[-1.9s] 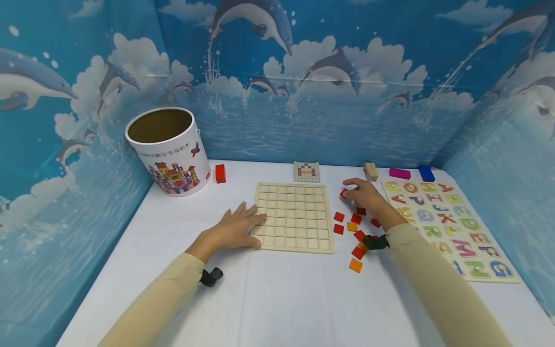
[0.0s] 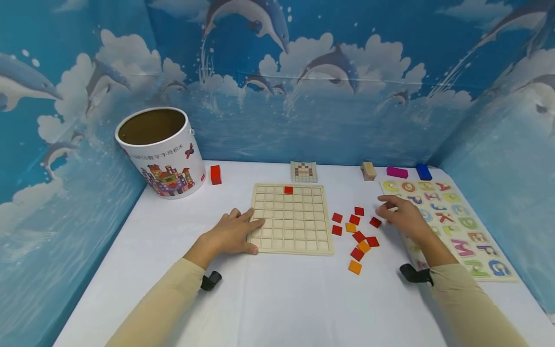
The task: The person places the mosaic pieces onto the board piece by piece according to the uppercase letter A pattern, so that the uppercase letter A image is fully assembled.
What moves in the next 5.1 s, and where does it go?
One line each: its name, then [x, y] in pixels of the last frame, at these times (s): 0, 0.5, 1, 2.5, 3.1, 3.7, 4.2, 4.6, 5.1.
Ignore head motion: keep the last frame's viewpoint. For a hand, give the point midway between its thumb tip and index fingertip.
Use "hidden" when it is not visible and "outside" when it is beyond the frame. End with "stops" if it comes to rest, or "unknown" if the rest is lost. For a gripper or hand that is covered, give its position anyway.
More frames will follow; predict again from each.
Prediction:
red square mosaic tile: [376, 222] [375, 221] [377, 220] [302, 196] stops
red square mosaic tile: [359, 211] [359, 211] [359, 211] [359, 211] [359, 211] [359, 211] [359, 210] [363, 208] [366, 197]
right hand: [382, 203] [379, 221] [380, 222] [311, 196] [312, 194] [376, 203] [368, 211] [371, 208] [370, 196]

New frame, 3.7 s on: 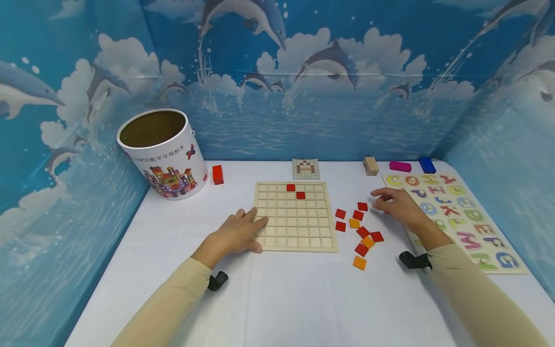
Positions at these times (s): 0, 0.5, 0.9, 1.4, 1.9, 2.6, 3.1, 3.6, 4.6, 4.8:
red square mosaic tile: [362, 206] [362, 206] [366, 204] [368, 193] [329, 195] [311, 203] stops
red square mosaic tile: [358, 215] [358, 215] [358, 215] [358, 215] [358, 215] [358, 215] [358, 215] [358, 215] [360, 198] [351, 197]
right hand: [379, 199] [371, 207] [374, 204] [373, 192] [337, 194] [319, 203] [359, 203] [366, 215] [367, 198] [359, 195]

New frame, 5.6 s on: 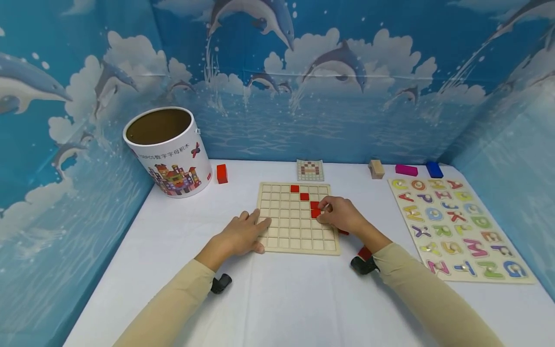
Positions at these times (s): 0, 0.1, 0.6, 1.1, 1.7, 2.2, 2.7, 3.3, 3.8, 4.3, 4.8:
red square mosaic tile: [345, 216] [345, 216] [345, 216] [345, 216] [344, 216] [346, 212] [344, 207] [318, 222] stops
right hand: [327, 215] [327, 215] [354, 208] [367, 215] [350, 215] [351, 214] [351, 208] [329, 222] [341, 216] [352, 225] [349, 230]

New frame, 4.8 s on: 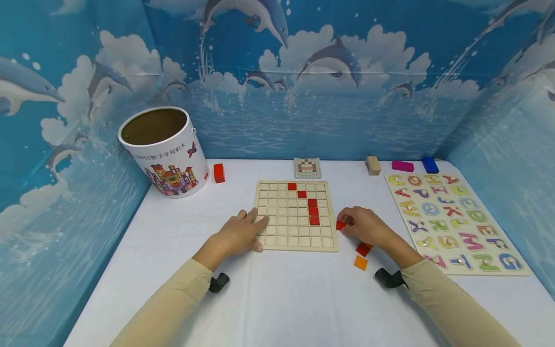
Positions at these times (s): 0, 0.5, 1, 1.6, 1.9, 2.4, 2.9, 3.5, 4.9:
red square mosaic tile: [341, 226] [341, 225] [343, 216] [304, 187] [285, 190] [282, 193] stops
red square mosaic tile: [378, 236] [378, 236] [378, 236] [378, 236] [378, 236] [378, 236] [378, 236] [378, 236] [354, 212]
right hand: [347, 227] [346, 227] [345, 218] [311, 187] [292, 191] [289, 194] [331, 188] [382, 234] [358, 211]

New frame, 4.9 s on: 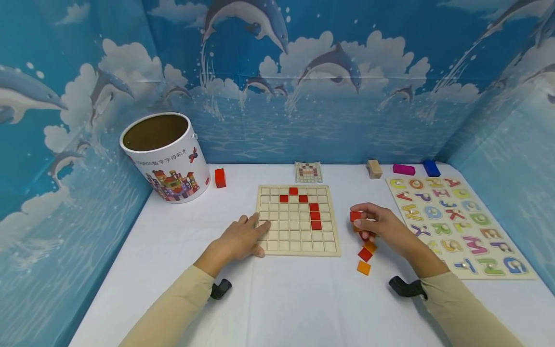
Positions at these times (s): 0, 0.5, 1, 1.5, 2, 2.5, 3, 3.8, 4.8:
red square mosaic tile: [356, 216] [287, 203] [275, 205] stops
red square mosaic tile: [366, 235] [366, 235] [366, 235] [366, 235] [366, 235] [366, 232] [368, 229] [317, 207] [273, 215]
right hand: [359, 215] [295, 204] [282, 207] [305, 196] [370, 223] [371, 234] [371, 231] [327, 207] [284, 214]

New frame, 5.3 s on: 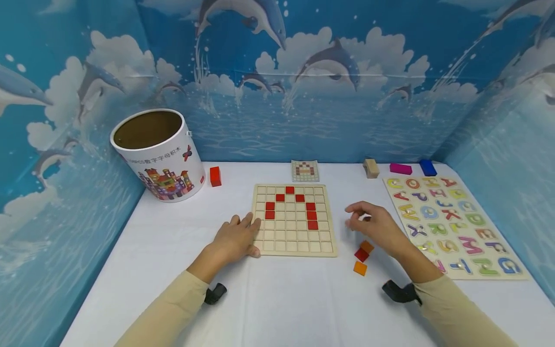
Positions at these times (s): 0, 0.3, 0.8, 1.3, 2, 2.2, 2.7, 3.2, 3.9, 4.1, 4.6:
red square mosaic tile: [362, 254] [362, 254] [362, 255] [361, 253] [365, 247] [362, 238] [326, 226] [276, 225] [269, 224] stops
right hand: [352, 218] [370, 250] [367, 255] [368, 256] [370, 243] [367, 236] [334, 226] [285, 225] [290, 217] [314, 207] [366, 216]

